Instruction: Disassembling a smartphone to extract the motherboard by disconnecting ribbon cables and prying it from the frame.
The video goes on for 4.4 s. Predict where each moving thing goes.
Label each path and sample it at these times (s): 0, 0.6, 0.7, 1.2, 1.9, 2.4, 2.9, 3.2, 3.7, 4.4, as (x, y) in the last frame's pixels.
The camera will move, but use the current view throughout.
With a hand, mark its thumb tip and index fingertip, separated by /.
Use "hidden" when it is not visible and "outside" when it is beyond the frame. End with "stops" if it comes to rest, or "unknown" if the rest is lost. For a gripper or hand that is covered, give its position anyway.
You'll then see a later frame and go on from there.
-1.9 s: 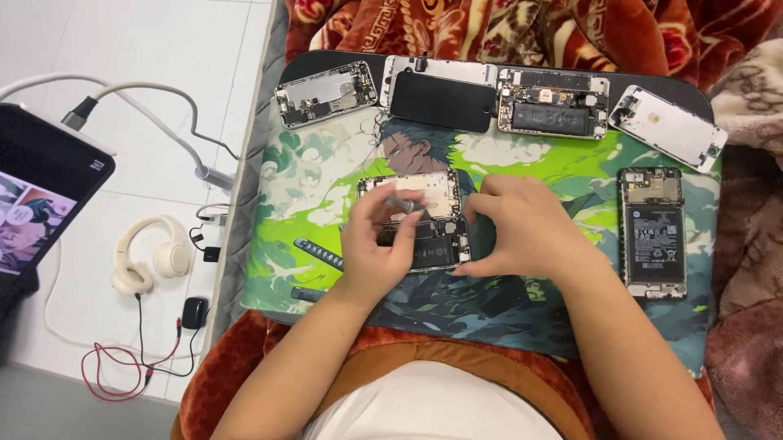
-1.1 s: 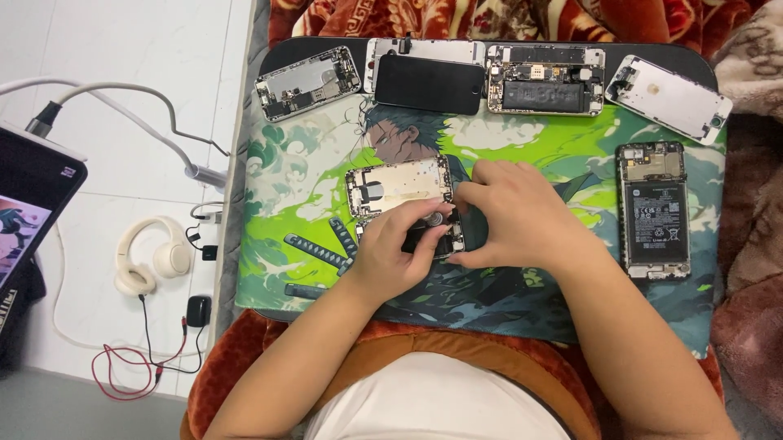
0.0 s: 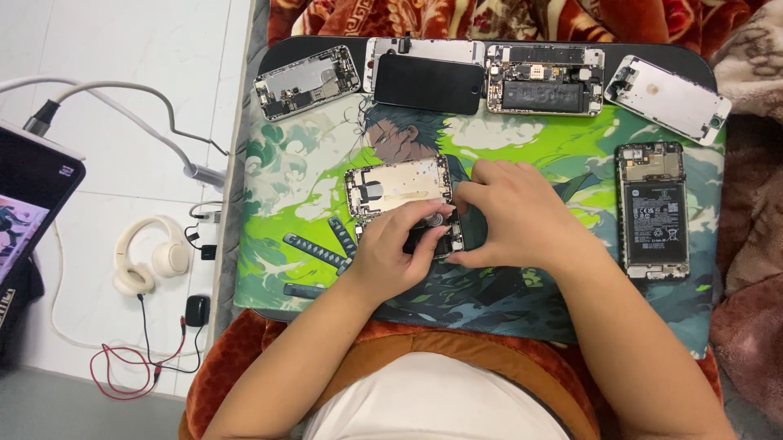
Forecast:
small gray precision screwdriver: (434, 220) hidden hidden hidden (412, 198) (384, 175) (388, 172) (391, 173) (395, 179) (396, 181)
left hand: (444, 224)/(442, 200) (453, 219)/(466, 214) (453, 222)/(466, 214) (463, 229)/(464, 226) (427, 211)/(407, 166) (397, 187)/(368, 145) (399, 184)/(375, 144) (402, 186)/(378, 145) (411, 192)/(372, 151) (414, 195)/(377, 153)
right hand: (454, 258)/(463, 210) (455, 255)/(460, 205) (453, 255)/(459, 206) (453, 255)/(463, 210) (454, 263)/(461, 213) (450, 251)/(460, 211) (450, 238)/(459, 210) (448, 209)/(445, 203) (439, 201)/(434, 194) (443, 204)/(439, 197)

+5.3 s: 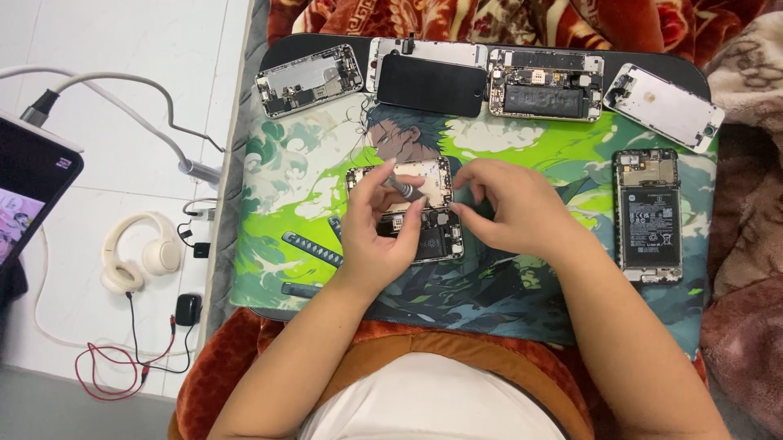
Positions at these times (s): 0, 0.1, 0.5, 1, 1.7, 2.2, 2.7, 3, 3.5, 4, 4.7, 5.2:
small gray precision screwdriver: (405, 189) (417, 212) (444, 236) (446, 242) hidden hidden (379, 167) (385, 174) (402, 180) (406, 182) (407, 196) (419, 202)
left hand: (421, 203)/(390, 162) (434, 226)/(412, 181) (451, 244)/(457, 210) (455, 246)/(463, 217) (462, 261)/(476, 268) (470, 267)/(489, 275) (374, 171)/(360, 136) (391, 180)/(381, 150) (405, 185)/(376, 150) (410, 189)/(386, 155) (417, 199)/(406, 174) (424, 203)/(423, 184)
right hand: (464, 206)/(457, 188) (463, 214)/(464, 200) (452, 230)/(466, 212) (456, 231)/(468, 213) (453, 230)/(471, 212) (455, 230)/(470, 212) (454, 207)/(463, 205) (460, 199)/(457, 195) (444, 202)/(440, 191) (448, 202)/(444, 197) (446, 208)/(445, 204) (446, 209)/(444, 203)

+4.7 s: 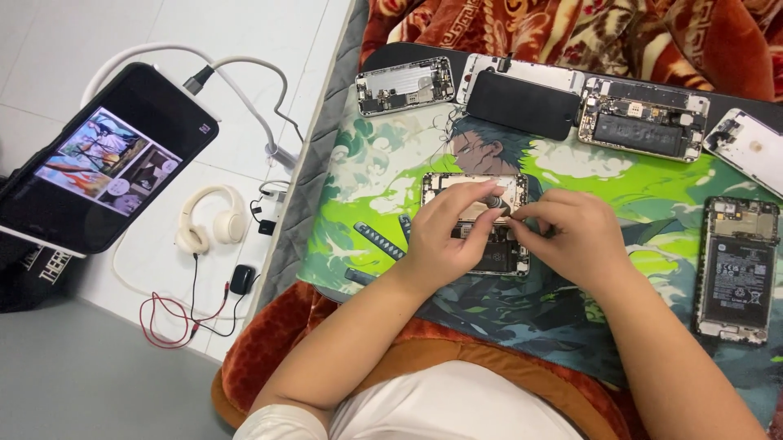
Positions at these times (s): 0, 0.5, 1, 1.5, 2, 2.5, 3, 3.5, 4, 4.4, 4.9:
small gray precision screwdriver: (493, 202) (504, 210) (510, 209) (497, 198) (488, 194) (486, 193) (487, 195) (487, 195) (488, 195) (516, 219) (530, 222)
left hand: (500, 207)/(498, 180) (507, 212)/(514, 192) (513, 222)/(522, 187) (504, 212)/(492, 165) (502, 212)/(472, 162) (501, 214)/(465, 165) (503, 216)/(466, 167) (501, 214)/(468, 166) (501, 215)/(468, 165) (524, 236)/(527, 193) (531, 234)/(544, 197)
right hand: (518, 222)/(518, 218) (519, 223)/(517, 216) (520, 225)/(520, 219) (520, 220)/(519, 215) (521, 221)/(519, 211) (524, 220)/(519, 213) (523, 221)/(519, 217) (522, 220)/(520, 217) (522, 224)/(520, 214) (541, 226)/(548, 220) (540, 225)/(550, 219)

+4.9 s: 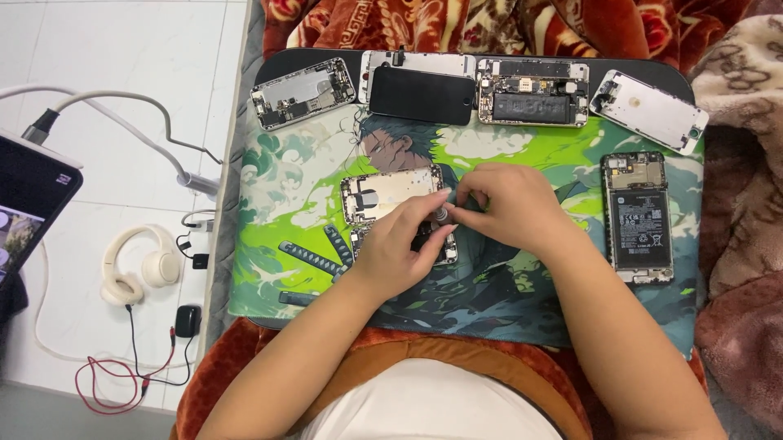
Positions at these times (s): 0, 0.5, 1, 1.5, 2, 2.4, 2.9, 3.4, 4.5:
small gray precision screwdriver: (439, 214) (441, 213) (422, 200) (403, 188) (385, 177) (385, 182) (397, 182) (399, 184) (385, 177)
left hand: (444, 224)/(445, 188) (461, 230)/(467, 202) (471, 227)/(472, 220) (465, 227)/(471, 229) (388, 185)/(372, 150) (395, 186)/(393, 155) (406, 190)/(383, 156) (409, 191)/(387, 158) (386, 180)/(348, 149)
right hand: (457, 212)/(466, 205) (461, 211)/(467, 203) (458, 214)/(468, 205) (456, 209)/(470, 202) (454, 211)/(464, 205) (456, 199)/(455, 200) (440, 201)/(437, 195) stops

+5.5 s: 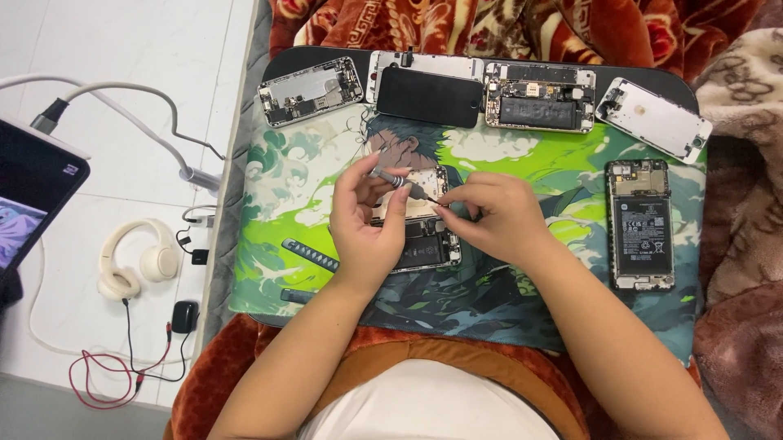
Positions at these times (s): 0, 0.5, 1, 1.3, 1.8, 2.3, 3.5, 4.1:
small gray precision screwdriver: (404, 185) (404, 185) (403, 186) (415, 201) (443, 214) hidden hidden hidden
left hand: (408, 187)/(376, 155) (406, 188)/(377, 154) (404, 188)/(374, 155) (427, 211)/(410, 173) (452, 224)/(454, 191) (462, 232)/(472, 207) (473, 243)/(479, 238) (468, 244)/(485, 250)
right hand: (446, 206)/(442, 203) (447, 206)/(443, 202) (447, 210)/(443, 201) (458, 212)/(459, 202) (459, 217)/(459, 203) (462, 217)/(462, 204) (457, 222)/(464, 205) (456, 224)/(463, 206)

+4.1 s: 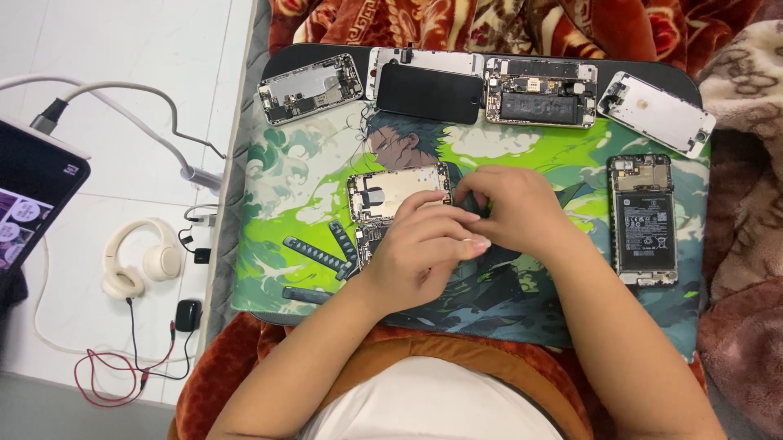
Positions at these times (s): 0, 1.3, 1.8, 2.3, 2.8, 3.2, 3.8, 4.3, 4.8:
left hand: (472, 242)/(490, 247) (374, 178)/(367, 226) (350, 189)/(367, 214) (348, 193)/(366, 218) (349, 195)/(367, 220) (358, 191)/(367, 221) (363, 201)/(357, 224) (354, 190)/(365, 220) (359, 192)/(367, 222)

